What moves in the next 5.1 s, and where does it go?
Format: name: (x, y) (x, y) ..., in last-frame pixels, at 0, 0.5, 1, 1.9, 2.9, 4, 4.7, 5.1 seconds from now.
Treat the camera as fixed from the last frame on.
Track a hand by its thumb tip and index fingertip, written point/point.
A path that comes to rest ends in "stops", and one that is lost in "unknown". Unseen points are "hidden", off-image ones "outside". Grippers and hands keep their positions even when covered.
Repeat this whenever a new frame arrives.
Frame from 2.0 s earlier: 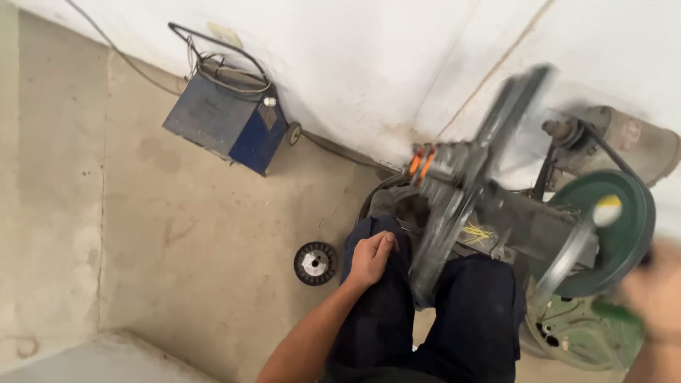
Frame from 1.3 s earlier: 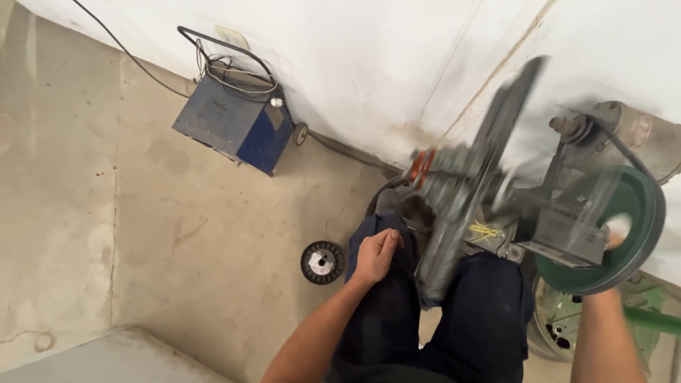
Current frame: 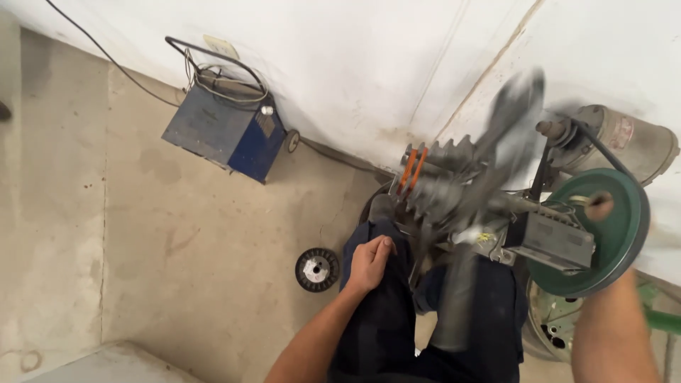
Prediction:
green pulley wheel with crank handle: (587, 232) (590, 230) (589, 236) hidden (582, 235) (584, 240) (561, 240) (563, 233)
stepped coil winding form with slotted bars and copper coils: (463, 186) (453, 184) (451, 192) hidden (445, 191) (448, 183) (423, 197) (430, 181)
right hand: (614, 198)/(632, 199) (589, 215)/(592, 210) (617, 257)/(630, 273) unknown

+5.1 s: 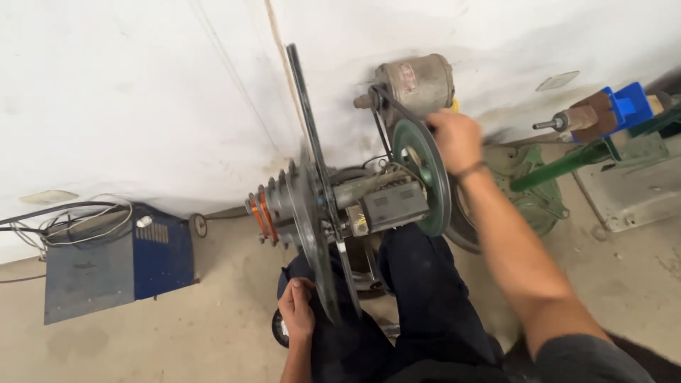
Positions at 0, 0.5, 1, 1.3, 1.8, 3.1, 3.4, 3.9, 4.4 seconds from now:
stepped coil winding form with slotted bars and copper coils: (300, 204) (299, 206) (297, 202) (298, 208) (301, 210) (318, 201) (309, 203) (305, 207) (301, 206)
right hand: (424, 140)/(433, 138) (422, 141)/(430, 139) (424, 145)/(434, 144) (428, 206)/(438, 203) (426, 186)/(436, 186) (433, 189)/(448, 187) (417, 147)/(429, 138) (420, 137)/(426, 140) (439, 135)/(430, 133)

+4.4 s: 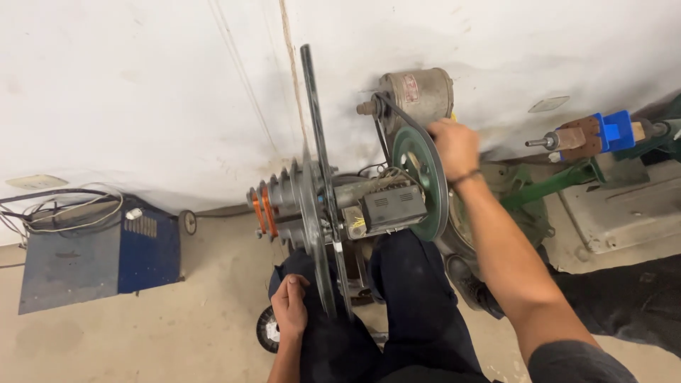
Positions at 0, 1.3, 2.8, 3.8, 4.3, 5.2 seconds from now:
left hand: (291, 278)/(308, 291) (293, 278)/(309, 291) (292, 278)/(309, 291) (292, 278)/(308, 290) (301, 312)/(327, 316) (365, 274)/(368, 271)
right hand: (439, 144)/(431, 142) (420, 199)/(434, 196) (421, 161)/(427, 163) (427, 149)/(430, 149) (422, 186)/(434, 196) (418, 180)/(424, 172)

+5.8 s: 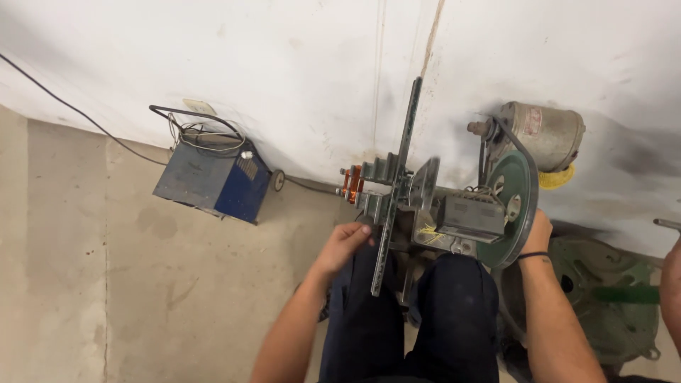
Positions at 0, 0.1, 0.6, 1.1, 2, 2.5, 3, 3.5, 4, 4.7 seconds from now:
green pulley wheel with crank handle: (508, 209) (508, 210) (503, 209) (485, 211) (507, 221) stops
stepped coil winding form with slotted bars and copper coils: (383, 189) (384, 189) (373, 187) (352, 195) (355, 196) (380, 194) (380, 194) (380, 193) (396, 189) (398, 189)
blue-handled cutting pliers: hidden hidden hidden hidden (538, 290) (442, 365) (423, 335) (425, 292) (418, 258) (423, 254)
left hand: (370, 226)/(374, 242) (377, 226)/(382, 242) (371, 230)/(374, 234) (337, 322)/(335, 309) (350, 298)/(343, 286) outside/(455, 334) (431, 349)/(423, 316) (372, 239)/(378, 227) (381, 230)/(382, 233) (374, 230)/(363, 243)
right hand: (507, 218)/(515, 223) (507, 220)/(514, 225) (508, 231)/(518, 215) (502, 222)/(513, 211) (510, 277)/(517, 264) outside (420, 348)/(420, 305) (420, 324)/(409, 295) (417, 265)/(418, 229) (423, 258)/(422, 231)

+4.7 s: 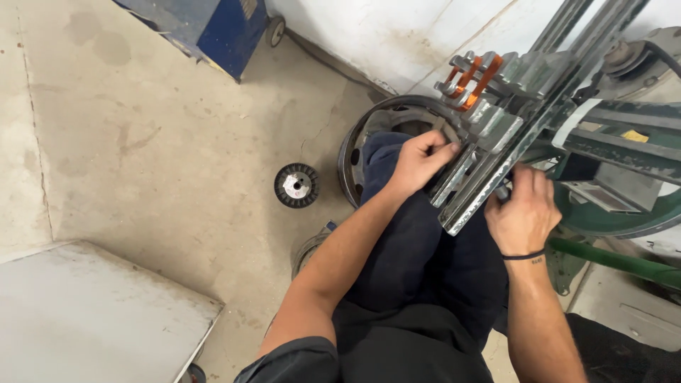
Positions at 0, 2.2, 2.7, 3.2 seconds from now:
stepped coil winding form with slotted bars and copper coils: (509, 101) hidden hidden (508, 56)
left hand: (456, 146)/(435, 158) outside outside (355, 65)/(358, 66)

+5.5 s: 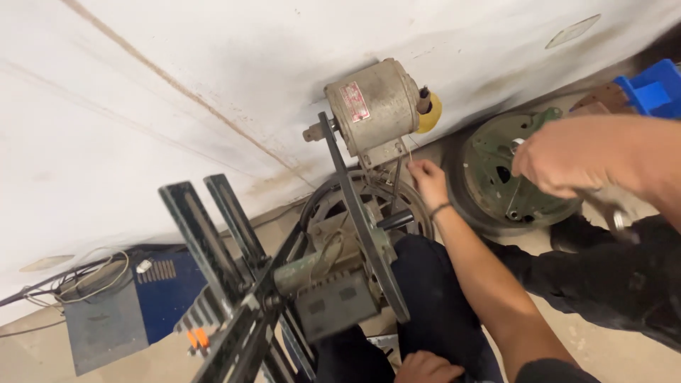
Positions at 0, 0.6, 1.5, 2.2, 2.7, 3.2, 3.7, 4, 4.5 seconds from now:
thin yellow wire sleeve: (411, 155) (437, 248) (383, 352) (384, 350) (370, 355) (362, 361) (360, 373) outside outside
left hand: (457, 379)/(464, 369) (460, 329)/(456, 314) outside outside outside outside outside outside outside
right hand: (409, 163)/(411, 173) (441, 269)/(433, 268) outside outside outside outside outside outside outside

